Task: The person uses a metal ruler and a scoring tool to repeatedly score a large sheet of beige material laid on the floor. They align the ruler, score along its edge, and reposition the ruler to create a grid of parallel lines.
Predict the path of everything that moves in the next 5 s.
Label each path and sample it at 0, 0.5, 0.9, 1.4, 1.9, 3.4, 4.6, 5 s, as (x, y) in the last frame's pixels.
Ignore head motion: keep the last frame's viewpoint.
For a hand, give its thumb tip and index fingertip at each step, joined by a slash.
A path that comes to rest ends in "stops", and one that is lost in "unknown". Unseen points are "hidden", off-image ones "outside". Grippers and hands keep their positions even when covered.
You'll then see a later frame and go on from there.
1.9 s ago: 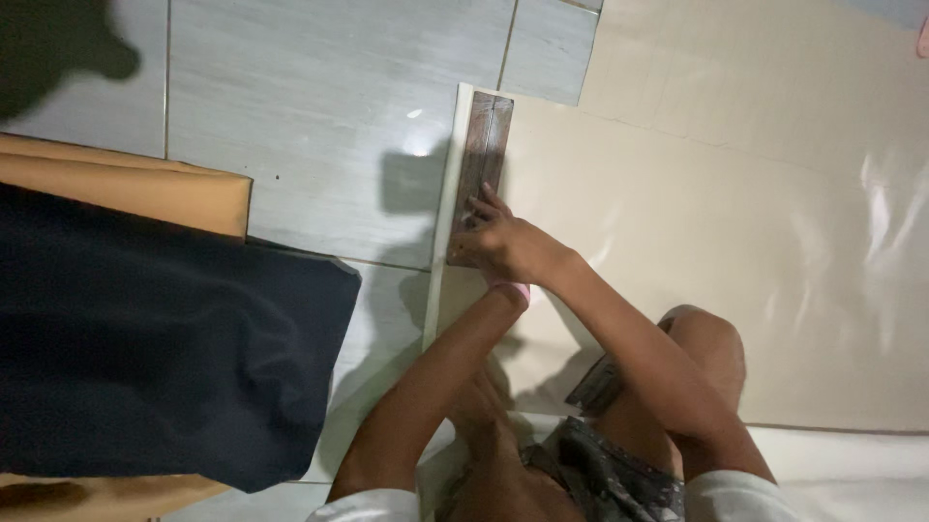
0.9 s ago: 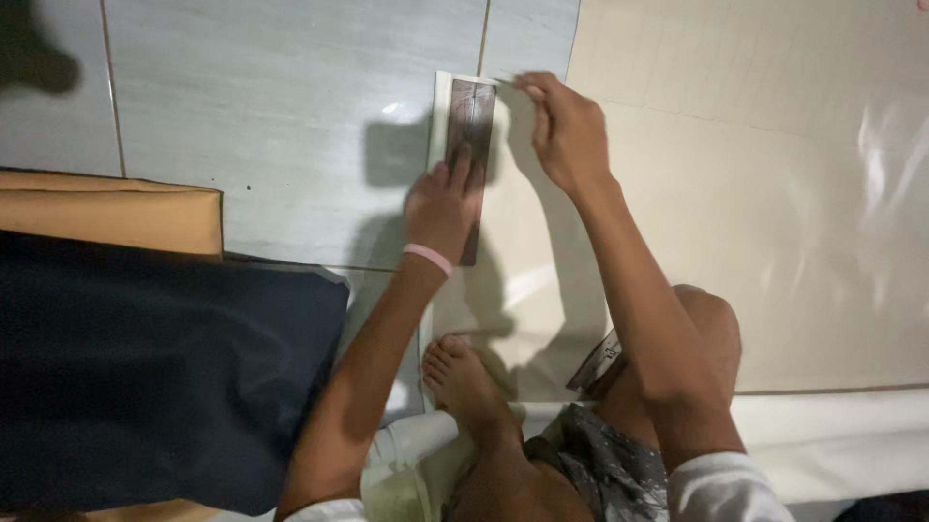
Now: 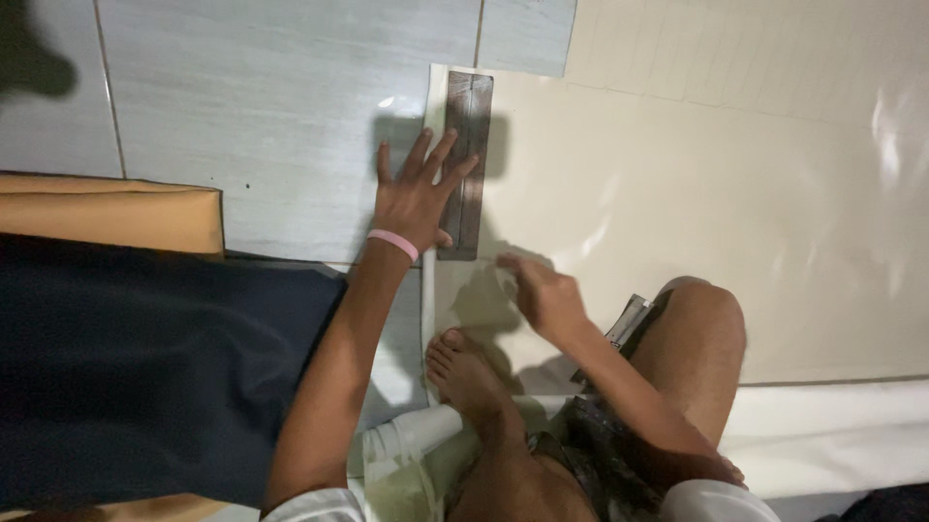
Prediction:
long brownish metal ruler: (464, 167) (469, 163) (507, 173) (493, 172) (492, 170) (489, 172) (483, 167) (483, 166)
thin scoring tool: (502, 262) (513, 243) (522, 226) (548, 235) (545, 236) (552, 232) (502, 273) (523, 255)
left hand: (449, 250)/(472, 155) (445, 246)/(456, 143) (489, 254)/(512, 171) (479, 254)/(502, 167) (476, 255)/(499, 167) (469, 258)/(494, 170) (468, 243)/(496, 140) (469, 240)/(495, 139)
right hand: (511, 271)/(496, 258) (492, 256)/(466, 229) (554, 238)/(539, 228) (583, 244)/(564, 237) (583, 245)/(563, 239) (586, 239)/(567, 233) (520, 288)/(500, 272) (535, 259)/(520, 255)

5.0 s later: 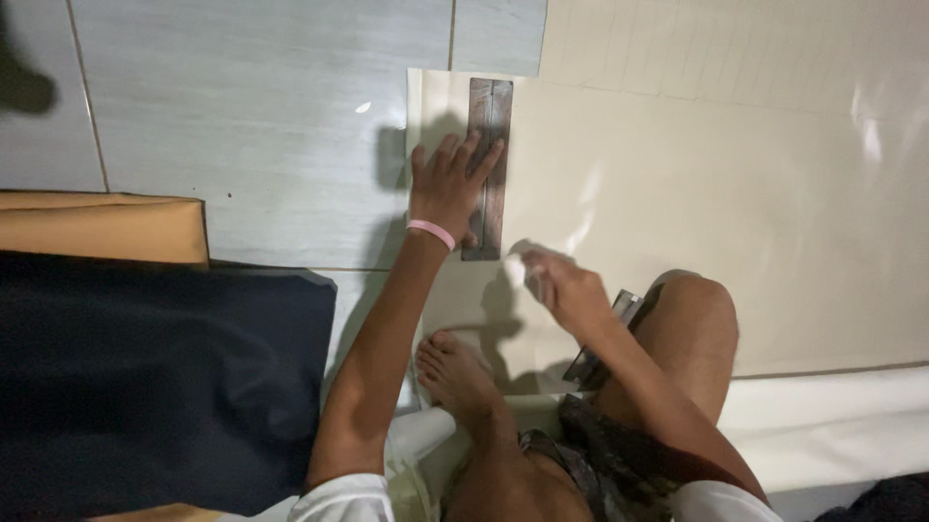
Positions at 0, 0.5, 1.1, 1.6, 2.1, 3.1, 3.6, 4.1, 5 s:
long brownish metal ruler: (486, 170) (498, 167) (528, 177) (521, 171) (521, 170) (515, 172) (515, 171) (513, 169) (461, 189)
thin scoring tool: (525, 258) hidden hidden (610, 248) (611, 250) (626, 166) (555, 112) (509, 267) (623, 264)
left hand: (472, 243)/(498, 143) (479, 247)/(488, 142) (502, 254)/(519, 155) (497, 237)/(505, 143) (495, 238)/(505, 143) (486, 193)/(517, 147) (496, 187)/(533, 132) (492, 192)/(529, 136) (464, 239)/(474, 177)
right hand: (537, 262)/(522, 258) (518, 233)/(500, 214) (533, 268)/(554, 215) (524, 265)/(538, 214) (523, 264)/(536, 214) (625, 173)/(615, 169) (569, 149)/(558, 120) (543, 282)/(522, 267) (633, 280)/(613, 257)

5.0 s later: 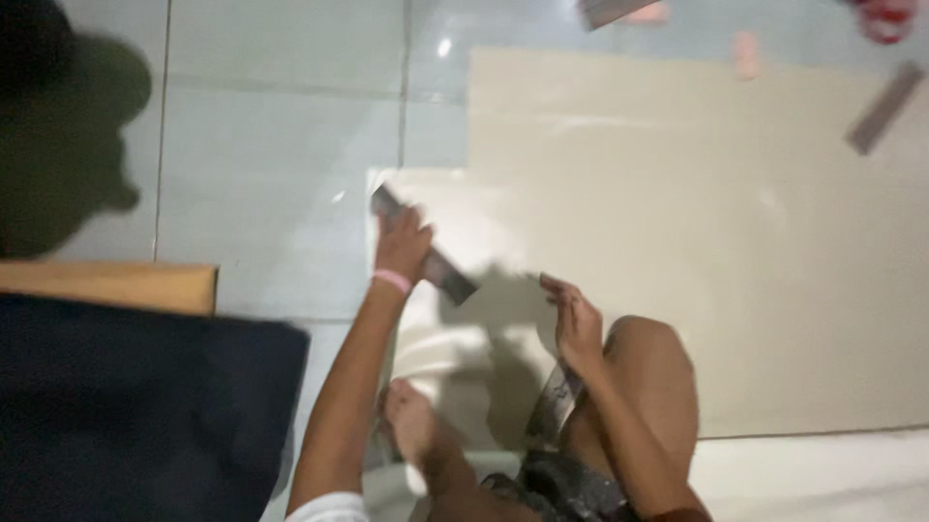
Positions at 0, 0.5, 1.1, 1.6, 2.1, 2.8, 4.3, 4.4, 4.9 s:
long brownish metal ruler: (424, 245) (462, 256) (471, 236) (455, 239) (448, 223) (447, 220) (440, 229) stops
thin scoring tool: (550, 283) (544, 291) (537, 300) (532, 285) (526, 270) (527, 270) (468, 163) (460, 168) (457, 305)
left hand: (430, 284)/(433, 235) (449, 270)/(409, 228) (406, 275)/(389, 246) (435, 279)/(431, 212) (434, 280)/(433, 203) (433, 276)/(431, 202) (423, 283)/(448, 198) stops
right hand: (560, 294)/(543, 279) (547, 282)/(529, 281) (483, 292)/(494, 258) (467, 305)/(475, 253) (459, 296)/(469, 249) (456, 291)/(466, 247) (477, 173)/(469, 165) (471, 174)/(463, 168) (470, 317)/(455, 308)

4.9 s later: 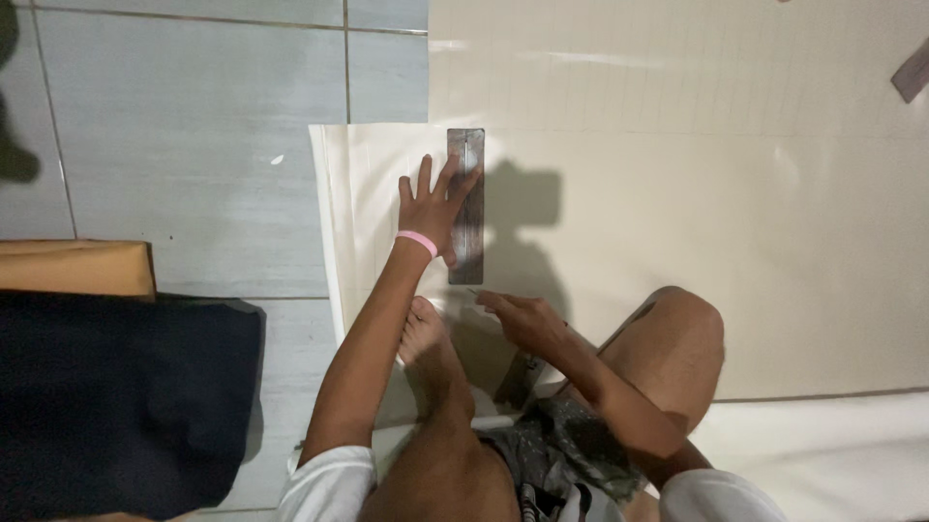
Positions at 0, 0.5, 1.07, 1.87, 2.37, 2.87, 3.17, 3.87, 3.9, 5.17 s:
long brownish metal ruler: (466, 206) (466, 203) (476, 213) (467, 192) (460, 177) stops
thin scoring tool: (480, 296) (502, 247) (504, 238) hidden hidden hidden hidden hidden hidden hidden
notched gray metal template: (523, 368) (523, 368) (523, 368) (523, 368) (523, 368) (515, 317) (512, 309) (500, 167) (500, 166) (492, 159)
short gray metal template: hidden hidden hidden outside (640, 73) (468, 299) (458, 303) (462, 295) (462, 292) (470, 298)
left hand: (448, 270)/(476, 170) (450, 268)/(468, 165) (459, 269)/(464, 189) (569, 150)/(556, 113) (575, 137)/(558, 100) (458, 306)/(453, 281) (445, 331)/(459, 275) (453, 331)/(468, 274) (454, 332)/(468, 274) (468, 259)/(472, 220)
right hand: (495, 309)/(479, 299) (516, 254)/(504, 241) (522, 245)/(500, 234) outside outside (489, 325)/(514, 304) (496, 327)/(534, 280) (491, 194)/(516, 138) (491, 197)/(515, 139) (484, 207)/(508, 143)

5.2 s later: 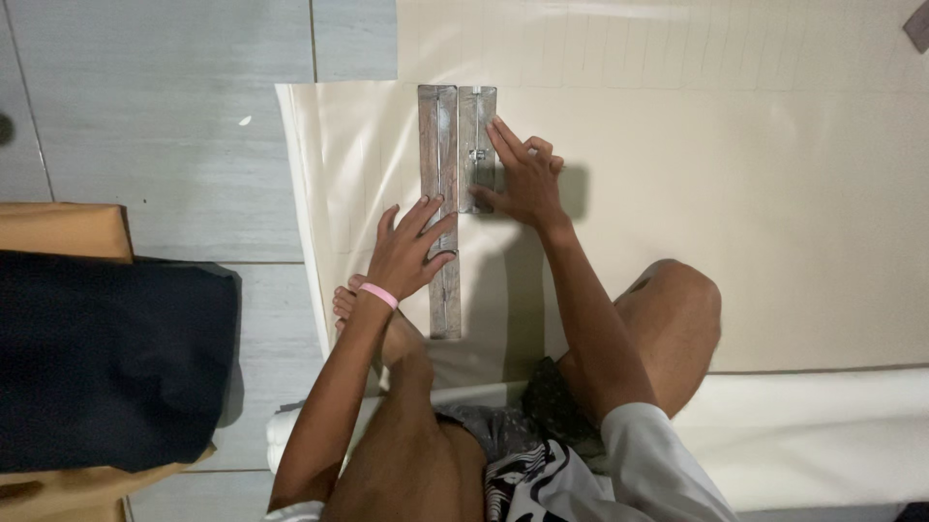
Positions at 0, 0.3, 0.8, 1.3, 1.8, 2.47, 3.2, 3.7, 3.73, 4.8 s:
long brownish metal ruler: (438, 168) (437, 169) (434, 172) (427, 167) (427, 169) (431, 167) (430, 175) (502, 180) (502, 178) (483, 157)
notched gray metal template: (476, 149) (474, 150) (471, 156) (497, 243) (467, 299) (469, 289) (569, 236) (592, 211) stops
left hand: (451, 259)/(453, 218) (452, 260)/(456, 218) (450, 259)/(459, 222) (456, 243)/(452, 222) (461, 240)/(453, 221) (458, 238)/(457, 232) (438, 258)/(429, 198) (462, 219)/(448, 162) (463, 216)/(449, 157) (465, 225)/(463, 134)
right hand: (471, 200)/(494, 130) (466, 202)/(491, 131) (464, 202)/(489, 133) (496, 282)/(514, 224) (471, 327)/(487, 272) (470, 317)/(489, 258) (546, 263)/(581, 228) (509, 260)/(524, 203) (508, 258)/(522, 202) (492, 244)/(504, 192)

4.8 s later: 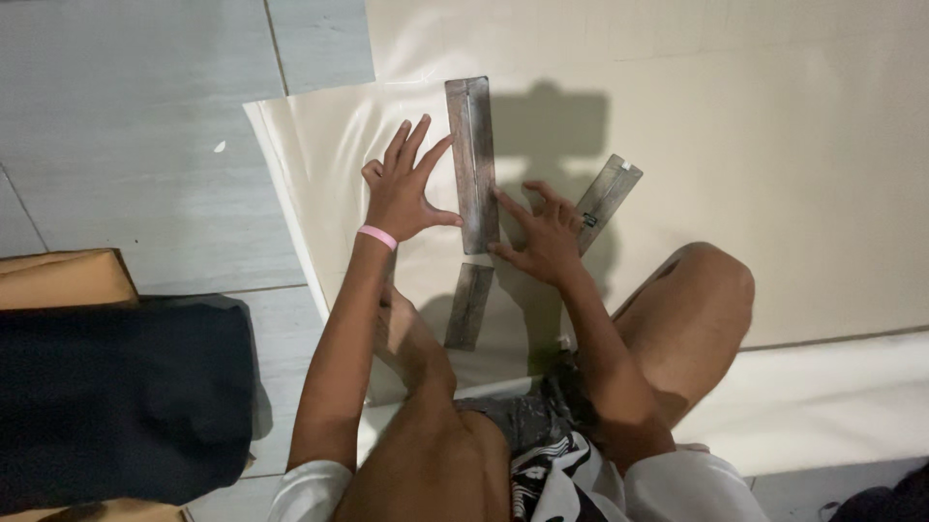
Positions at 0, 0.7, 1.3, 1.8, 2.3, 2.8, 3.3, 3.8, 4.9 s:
long brownish metal ruler: (473, 165) (470, 174) (468, 180) (468, 173) (476, 172) (486, 164) (503, 159) stops
thin scoring tool: hidden hidden (489, 106) (471, 268) (485, 128) (531, 195) (560, 179) (553, 176) hidden
left hand: (460, 235)/(451, 140) (460, 245)/(457, 150) (451, 250)/(474, 146) (452, 247)/(475, 140) (461, 244)/(457, 143) (474, 242)/(490, 150) (490, 241)/(504, 144) stops
right hand: (489, 252)/(499, 198) (527, 198)/(544, 174) (505, 128)/(487, 112) (491, 283)/(472, 272) (499, 145)/(488, 126) (551, 210)/(537, 197) (587, 184)/(569, 182) (579, 181)/(563, 177) (538, 240)/(523, 221)

